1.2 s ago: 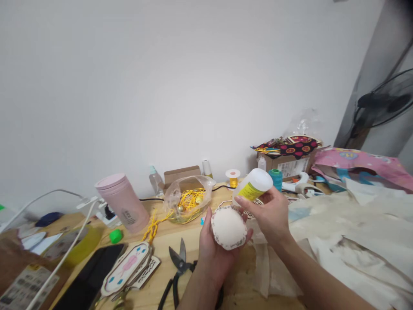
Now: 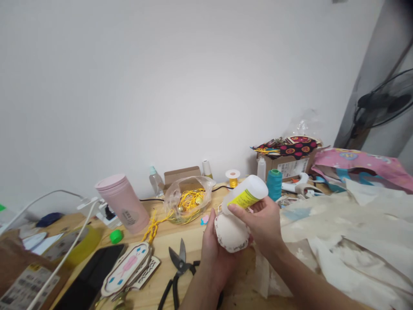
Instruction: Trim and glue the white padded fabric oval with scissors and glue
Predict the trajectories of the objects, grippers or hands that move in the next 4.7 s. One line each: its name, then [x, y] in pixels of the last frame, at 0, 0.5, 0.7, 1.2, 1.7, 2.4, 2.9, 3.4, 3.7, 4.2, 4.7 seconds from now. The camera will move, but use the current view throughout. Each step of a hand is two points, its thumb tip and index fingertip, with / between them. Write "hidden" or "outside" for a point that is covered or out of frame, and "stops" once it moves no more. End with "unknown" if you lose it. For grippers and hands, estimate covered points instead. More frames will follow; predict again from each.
white glue bottle with yellow label: [245, 195] [244, 194] [248, 192] [253, 187] [251, 188] [245, 195] [242, 198] [251, 191] [244, 197] [242, 199] [241, 201]
left hand: [220, 209]/[232, 203] [220, 208]/[232, 203] [219, 209]/[232, 203] [213, 210]/[230, 205] stops
right hand: [230, 204]/[240, 191] [230, 204]/[240, 192] [232, 201]/[242, 192] [244, 189]/[249, 184] [244, 186]/[245, 185] [231, 201]/[239, 192] [227, 207]/[236, 196] [235, 198]/[243, 189] [229, 205]/[238, 196] [228, 208]/[236, 199] [226, 210]/[236, 203]

